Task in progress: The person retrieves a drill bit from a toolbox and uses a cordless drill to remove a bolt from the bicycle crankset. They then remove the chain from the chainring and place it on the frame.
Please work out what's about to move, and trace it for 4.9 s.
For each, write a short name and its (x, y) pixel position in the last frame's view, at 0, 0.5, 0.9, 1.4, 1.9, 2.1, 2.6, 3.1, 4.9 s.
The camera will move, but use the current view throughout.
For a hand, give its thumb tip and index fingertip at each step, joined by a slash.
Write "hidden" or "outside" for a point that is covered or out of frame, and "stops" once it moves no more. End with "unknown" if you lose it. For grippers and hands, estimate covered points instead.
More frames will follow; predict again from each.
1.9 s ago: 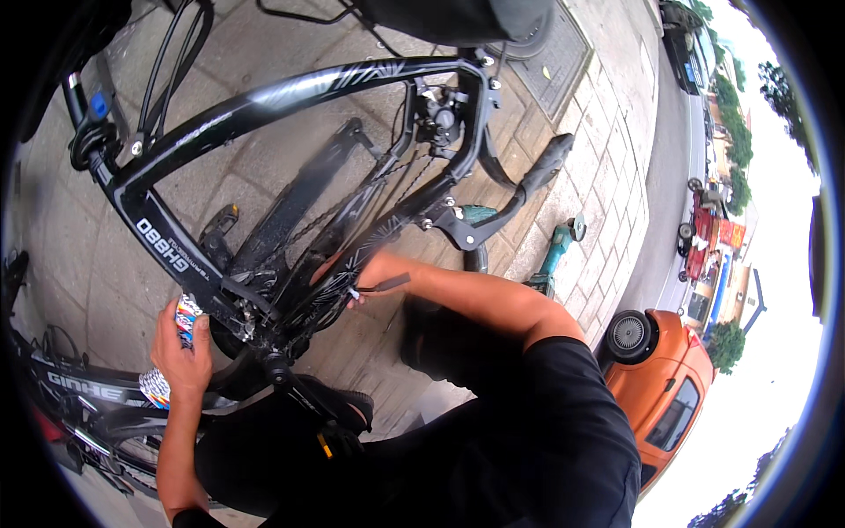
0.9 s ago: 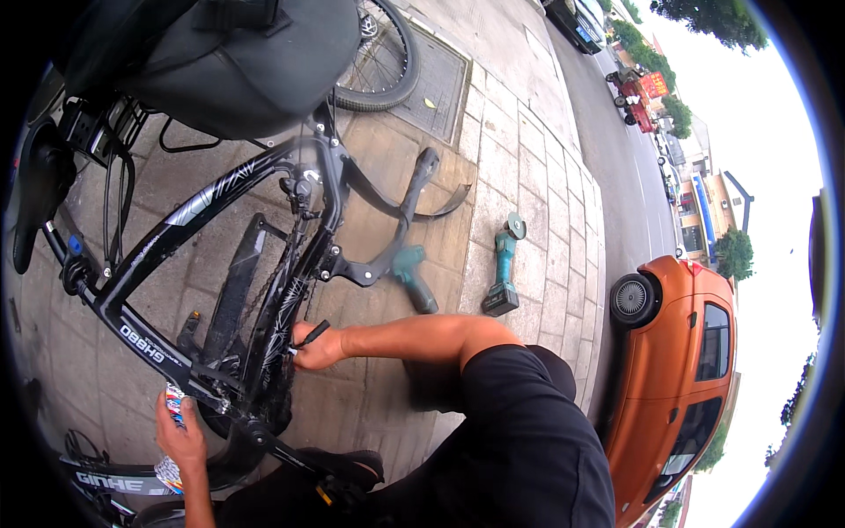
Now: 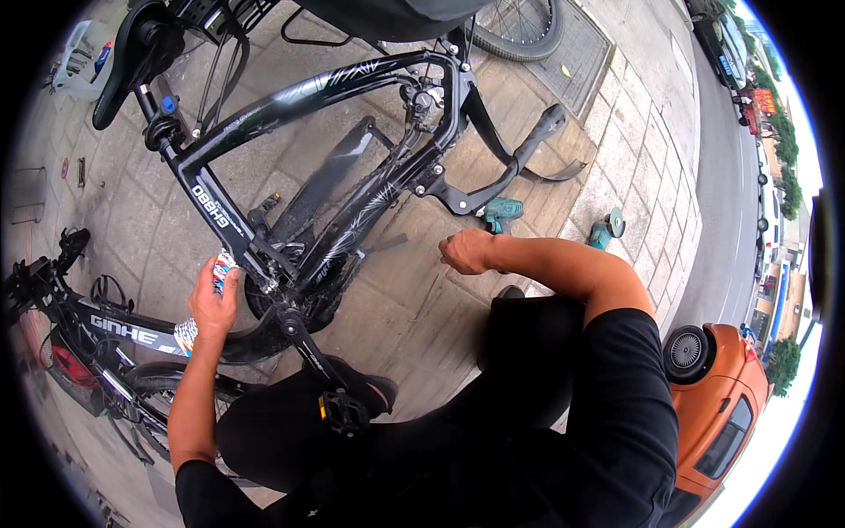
teal cordless drill: (502, 214) (502, 214) (502, 214) (502, 214) (502, 214) (502, 214) (474, 220) (534, 230) (598, 235)
teal angle grinder: (602, 234) (602, 234) (602, 234) (602, 234) (602, 234) (602, 234) (602, 234) (600, 243) (658, 213)
long curved black mudguard: (499, 152) (499, 152) (499, 152) (499, 152) (499, 152) (499, 152) (499, 152) (499, 152) (519, 173)
left hand: (232, 273)/(213, 259) (210, 276)/(198, 266) (205, 277)/(194, 267) (293, 423)/(263, 406) (547, 374)/(518, 355) (558, 329)/(528, 315) (481, 241)/(442, 243) (522, 253)/(501, 248) (597, 195)/(582, 182)
right hand: (445, 265)/(453, 256) (439, 255)/(446, 248) (554, 261)/(551, 272) (581, 419)/(575, 421) (653, 394)/(649, 392) (665, 337)/(661, 337) (583, 266)/(584, 271) (577, 240)/(575, 246) (611, 185)/(604, 176)

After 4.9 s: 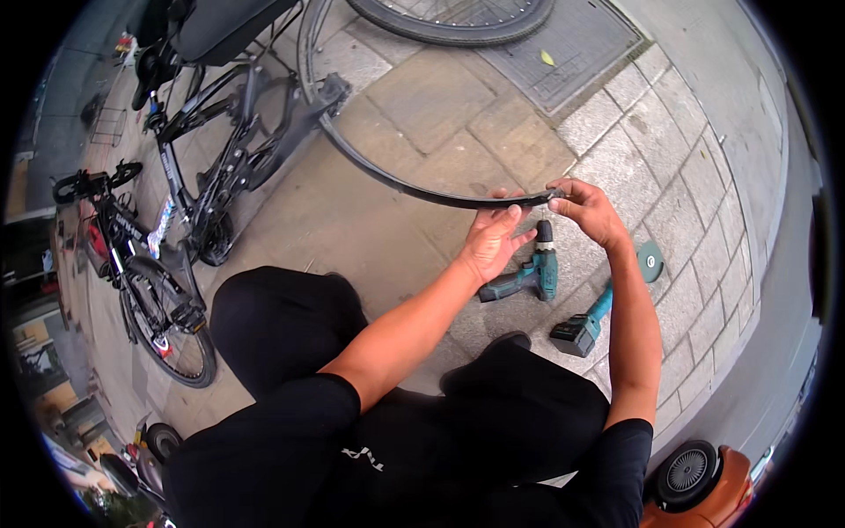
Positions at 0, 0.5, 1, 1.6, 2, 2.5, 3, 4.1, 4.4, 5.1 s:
long curved black mudguard: (363, 164) (332, 193) (331, 199) (297, 204) (289, 200) (302, 214) (303, 214) (308, 215) (307, 208) (310, 204)
left hand: (509, 207)/(500, 188) (421, 240)/(430, 219) (417, 231)/(422, 231) (355, 249)/(365, 243) (350, 247)/(360, 243) (391, 249)/(403, 276) (389, 260)/(401, 278) (364, 246)/(380, 271) (368, 245)/(380, 270) (384, 253)/(387, 272)
right hand: (551, 199)/(550, 186) (473, 247)/(473, 237) (435, 232)/(442, 247) (386, 257)/(401, 272) (387, 254)/(400, 272) (396, 248)/(404, 270) (399, 246)/(404, 266) (403, 239)/(407, 258) (390, 235)/(398, 252) (377, 233)/(400, 243)

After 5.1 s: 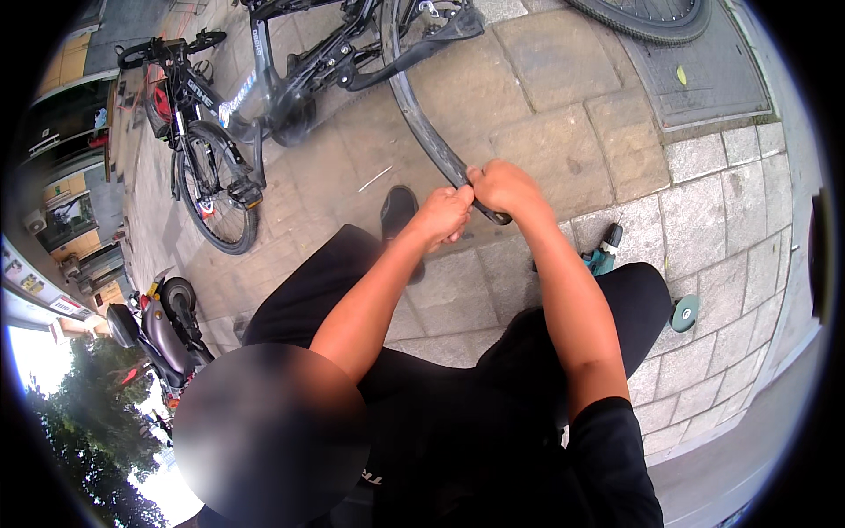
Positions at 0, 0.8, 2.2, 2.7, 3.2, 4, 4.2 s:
long curved black mudguard: (411, 112) (404, 124) (396, 102) (392, 95) (396, 119) stops
left hand: (472, 191)/(468, 210) (461, 198)/(459, 221) (427, 201)/(412, 185) (424, 134)/(441, 142) (415, 124)/(426, 140) (426, 138)/(432, 165) (423, 139)/(432, 167)
right hand: (472, 169)/(488, 186) (439, 168)/(461, 201) (447, 162)/(461, 177) (439, 160)/(447, 167) (438, 197)/(460, 190) (427, 198)/(450, 199) (428, 193)/(449, 197)

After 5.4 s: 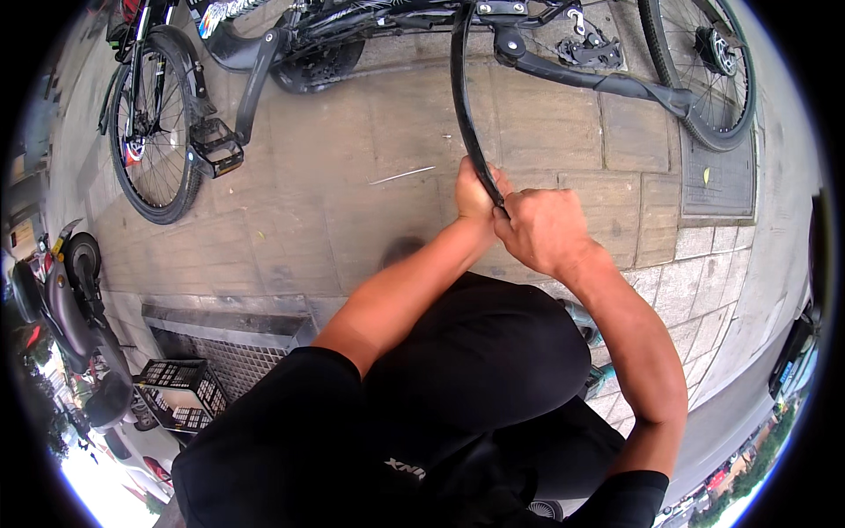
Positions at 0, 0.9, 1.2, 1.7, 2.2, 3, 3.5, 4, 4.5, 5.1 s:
long curved black mudguard: (462, 108) (485, 103) (487, 106) (486, 108) (489, 104) (530, 134) (523, 127) (543, 131) (559, 135) (561, 143)
left hand: (476, 152)/(484, 181) (512, 129)/(507, 159) (510, 133)/(506, 165) (497, 134)/(501, 148) (507, 141)/(522, 147) (530, 118)/(531, 142) (517, 112)/(529, 134) (543, 146)/(561, 154) (560, 109)/(553, 134) (566, 134)/(569, 157)
right hand: (504, 216)/(512, 194) (513, 197)/(528, 205) (517, 194)/(537, 187) (508, 201)/(525, 192) (503, 172)/(531, 176) (540, 194)/(562, 200) (517, 200)/(549, 204) (538, 156)/(561, 169) (561, 175)/(590, 182) (565, 176)/(587, 187)

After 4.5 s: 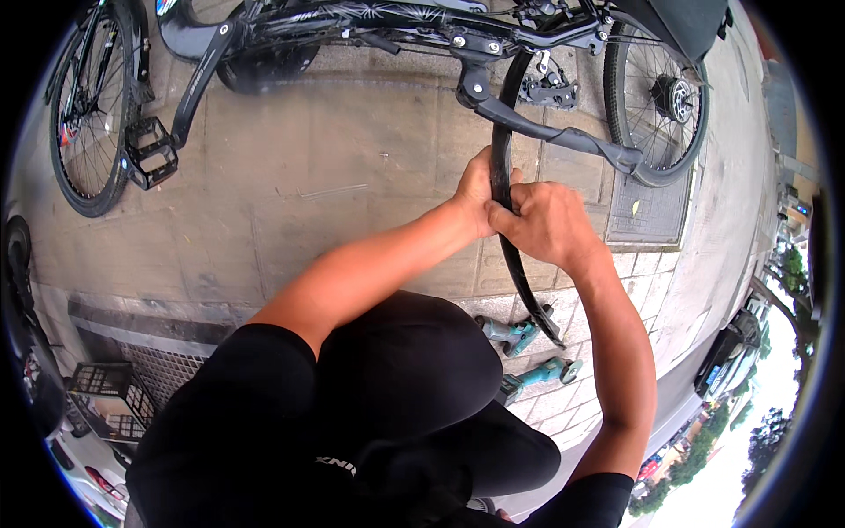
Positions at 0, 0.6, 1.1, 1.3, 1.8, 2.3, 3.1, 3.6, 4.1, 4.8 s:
long curved black mudguard: (500, 172) (502, 180) (502, 177) (496, 171) (490, 171) (507, 159) (500, 161) (502, 164) (518, 162) (522, 139)
left hand: (506, 145)/(494, 169) (507, 169)/(506, 192) (495, 176)/(504, 187) (491, 173)/(500, 186) (482, 167)/(495, 173) (507, 137)/(508, 160) (494, 140)/(495, 155) (490, 142)/(503, 155) (512, 133)/(519, 143) (503, 153)/(506, 165)
right hand: (498, 213)/(524, 220) (502, 216)/(520, 225) (499, 214)/(518, 223) (491, 211)/(507, 220) (484, 202)/(505, 210) (506, 189)/(520, 200) (490, 184)/(511, 199) (497, 180)/(517, 194) (513, 175)/(537, 196) (496, 198)/(519, 215)

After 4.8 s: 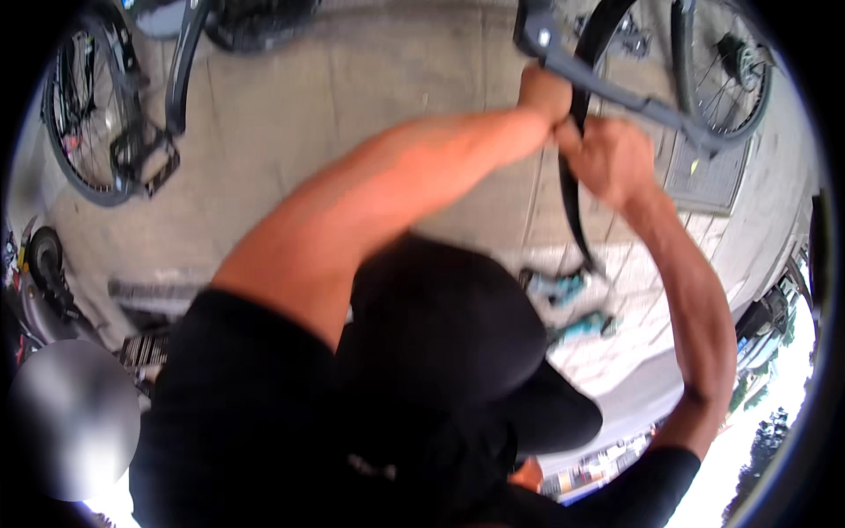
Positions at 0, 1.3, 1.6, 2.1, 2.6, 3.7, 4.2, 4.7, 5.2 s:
long curved black mudguard: (577, 112) (573, 105) (574, 130) (511, 124) (440, 6) outside outside outside outside
left hand: (554, 123)/(557, 137) (570, 60)/(571, 86) (578, 57)/(578, 73) (508, 31)/(527, 48) (422, 87)/(434, 69) (340, 17)/(342, 1) outside outside outside
right hand: (548, 183)/(570, 200) (554, 128)/(570, 141) (568, 119)/(581, 132) (526, 257)/(532, 229) (421, 133)/(431, 109) (384, 85)/(395, 88) (350, 45)/(372, 40) (406, 138)/(421, 123) (415, 187)/(419, 182)

